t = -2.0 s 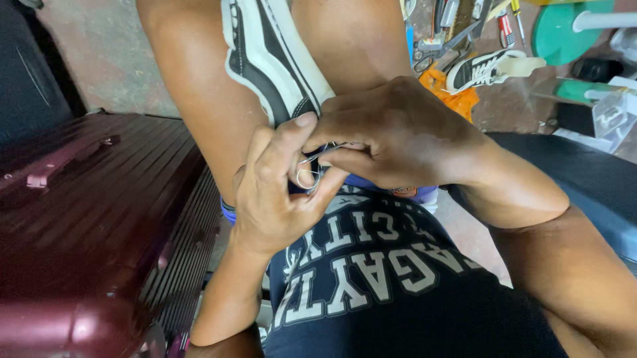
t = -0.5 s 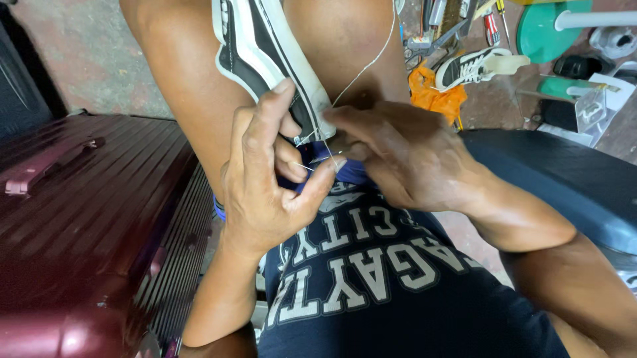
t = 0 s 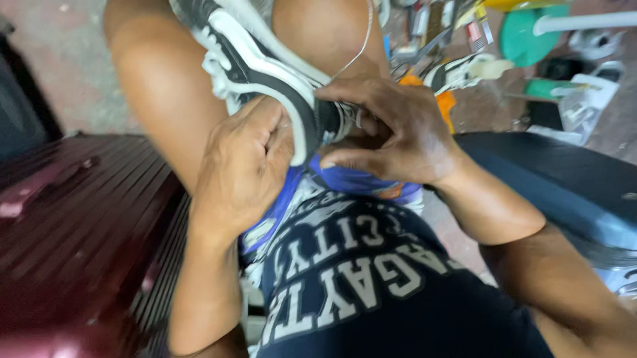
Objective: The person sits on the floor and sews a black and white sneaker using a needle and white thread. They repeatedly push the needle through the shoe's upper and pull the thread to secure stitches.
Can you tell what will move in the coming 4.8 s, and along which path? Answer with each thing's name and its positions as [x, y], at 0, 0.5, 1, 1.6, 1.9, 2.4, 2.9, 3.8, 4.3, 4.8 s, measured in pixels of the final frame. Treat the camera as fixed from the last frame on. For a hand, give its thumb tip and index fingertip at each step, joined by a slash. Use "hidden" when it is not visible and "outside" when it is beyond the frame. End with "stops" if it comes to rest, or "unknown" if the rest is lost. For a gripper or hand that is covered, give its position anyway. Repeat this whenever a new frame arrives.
black and white sneaker: [259, 65] [263, 58] [271, 59] [264, 66] [267, 69] [271, 72] [271, 71] [262, 63] [257, 64] [253, 65]
wooden-handled sewing awl needle: [356, 117] [366, 122] [361, 133] [360, 120] [361, 129] [352, 99] [426, 106] hidden hidden [341, 131]
white thread: [348, 64] [269, 153] [257, 141] [351, 45] [349, 50] [352, 29] [376, 121] [292, 35] [358, 94] [355, 85]
left hand: [296, 123]/[297, 108] [251, 145]/[221, 193] [223, 143]/[200, 194] [281, 122]/[277, 118] [290, 128]/[277, 135] [264, 86]/[243, 105] [291, 128]/[278, 134] [278, 124]/[281, 132] [288, 132]/[287, 122] [298, 122]/[292, 114]
right hand: [331, 150]/[334, 85] [324, 145]/[327, 97] [317, 144]/[326, 86] [315, 145]/[324, 94] [320, 155]/[326, 87] [356, 128]/[356, 75] [402, 116]/[405, 130] [324, 67]/[336, 84] [544, 28]/[519, 50] [366, 138]/[338, 121]

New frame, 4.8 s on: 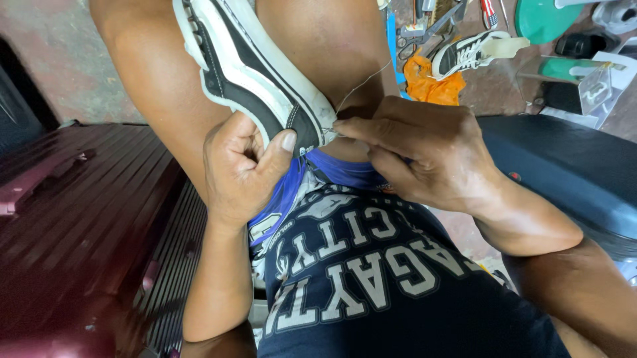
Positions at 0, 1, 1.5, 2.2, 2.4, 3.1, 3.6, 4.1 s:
black and white sneaker: [249, 65] [251, 55] [254, 57] [263, 64] [266, 63] [263, 58] stops
wooden-handled sewing awl needle: [343, 131] hidden hidden hidden [350, 109] hidden hidden hidden
white thread: [360, 86] [360, 86] [355, 103] [349, 124] [248, 139] [378, 73] [375, 76] [375, 69]
left hand: [298, 123]/[292, 114] [305, 115]/[271, 140] [291, 112]/[277, 126] [285, 121]/[286, 118] [222, 135]/[236, 148] [290, 123]/[301, 130] [300, 128]/[294, 141] [296, 125]/[282, 140]
right hand: [370, 138]/[339, 121] [359, 144]/[341, 105] [320, 144]/[344, 114] [350, 111]/[358, 95] [358, 114]/[363, 102] [352, 142]/[365, 118] [347, 149]/[374, 119] [355, 125]/[381, 111]

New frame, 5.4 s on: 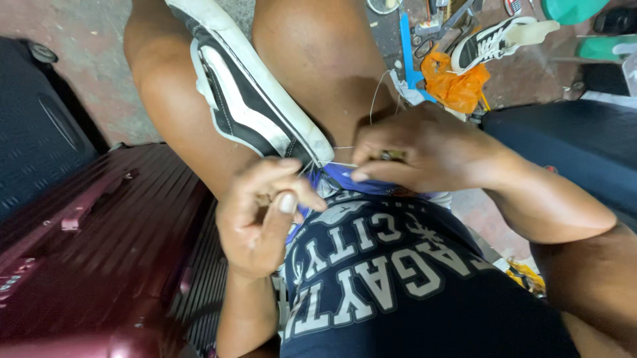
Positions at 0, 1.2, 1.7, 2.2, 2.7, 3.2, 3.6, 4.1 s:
wooden-handled sewing awl needle: [386, 154] hidden [336, 147] [354, 129] [351, 134] [389, 132] [376, 135] [347, 137]
white thread: [338, 159] [318, 164] [356, 80] [235, 178] [366, 69] [342, 100] [338, 143] [311, 68]
left hand: [291, 185]/[292, 161] [343, 175]/[270, 112] [281, 155]/[274, 161] [173, 189]/[171, 216] [284, 153]/[286, 141] [273, 148]/[272, 149] [271, 150]/[273, 144] [288, 152]/[284, 156]
right hand: [358, 178]/[361, 163] [370, 149]/[350, 126] [312, 180]/[303, 127] [317, 157]/[320, 108] [315, 165]/[313, 112] [381, 160]/[351, 76] [347, 151]/[357, 137] [307, 143]/[335, 148]

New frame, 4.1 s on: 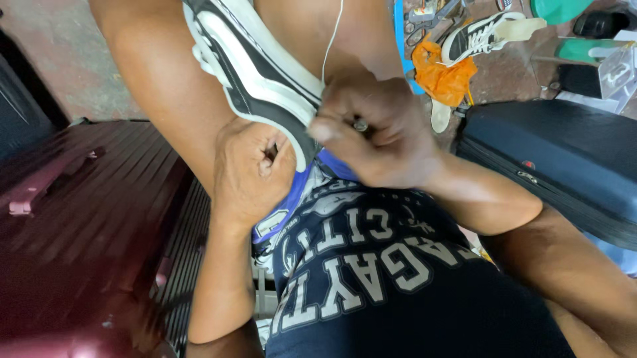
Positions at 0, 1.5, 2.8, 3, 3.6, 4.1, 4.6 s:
black and white sneaker: [257, 75] [248, 21] [240, 49] [242, 52] [241, 56] [237, 50] [238, 47]
wooden-handled sewing awl needle: [359, 124] hidden [303, 40] [310, 41] [322, 50] [326, 45] [327, 41]
white thread: [330, 45] outside [262, 25] [272, 29] [274, 41] [276, 32] [275, 29]
left hand: [289, 138]/[285, 141] outside outside/[235, 50] outside/[230, 54] outside/[234, 67] [221, 16]/[229, 60] [217, 18]/[220, 62]
right hand: [317, 129]/[345, 136] outside [292, 58]/[269, 53] [295, 62]/[271, 45] [302, 84]/[274, 57] [303, 82]/[274, 46] [302, 78]/[270, 41]

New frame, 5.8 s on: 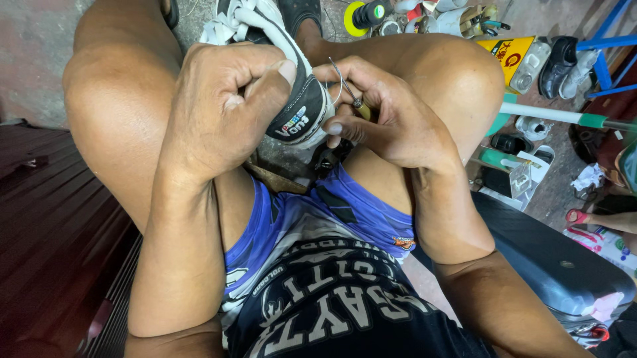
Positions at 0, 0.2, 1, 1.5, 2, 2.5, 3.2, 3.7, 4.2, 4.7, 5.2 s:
black and white sneaker: [286, 85] [284, 84] [289, 90] [290, 95] [287, 99] [284, 88] [302, 41] [309, 46] [294, 58] [290, 60] [282, 59]
wooden-handled sewing awl needle: [358, 104] [357, 105] [355, 105] [355, 105] [353, 106] [354, 103] [426, 85] [545, 110] [416, 166] [383, 160] [341, 130]
white thread: [338, 84] [337, 84] [330, 74] [333, 72] [330, 75] [336, 79] [373, 89] [436, 106] [389, 103] stops
left hand: [278, 80]/[264, 102] [278, 76]/[263, 103] [280, 46]/[275, 97] [281, 39]/[281, 90] [280, 40]/[292, 92] [281, 41]/[294, 88] [304, 62]/[303, 69] [323, 89]/[316, 90] [304, 112]/[302, 84] [304, 117]/[299, 83] [308, 115]/[295, 112]
right hand: [328, 128]/[311, 82] [326, 130]/[310, 86] [319, 132]/[305, 88] [324, 121]/[307, 89] [329, 119]/[310, 86] [323, 126]/[306, 81] [387, 93]/[397, 95] [528, 102]/[526, 107] [386, 151]/[383, 134] [365, 150]/[355, 128] [367, 157]/[355, 130]

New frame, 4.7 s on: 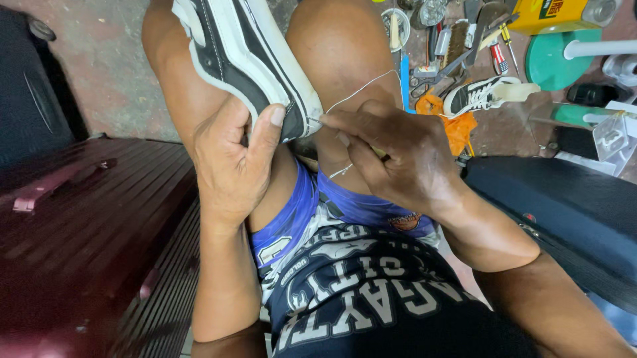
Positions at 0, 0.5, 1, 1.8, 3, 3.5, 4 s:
black and white sneaker: [251, 58] [243, 59] [247, 60] [278, 74] [263, 74] [258, 74] [264, 78]
wooden-handled sewing awl needle: [366, 146] [311, 121] [325, 116] [350, 109] [343, 108] [341, 119] hidden
white thread: [360, 89] [360, 89] [360, 89] [358, 135] [214, 104] [259, 122] [385, 74]
left hand: [275, 113]/[268, 79] [279, 110]/[268, 108] [287, 101]/[250, 133] [261, 123]/[257, 115] [193, 119]/[210, 137] [240, 109]/[261, 108] [279, 138]/[272, 153]
right hand: [348, 137]/[330, 116] [343, 146]/[323, 119] [306, 138]/[325, 129] [364, 114]/[363, 106] [354, 117]/[346, 102] [349, 131]/[345, 112] [363, 137]/[346, 125]

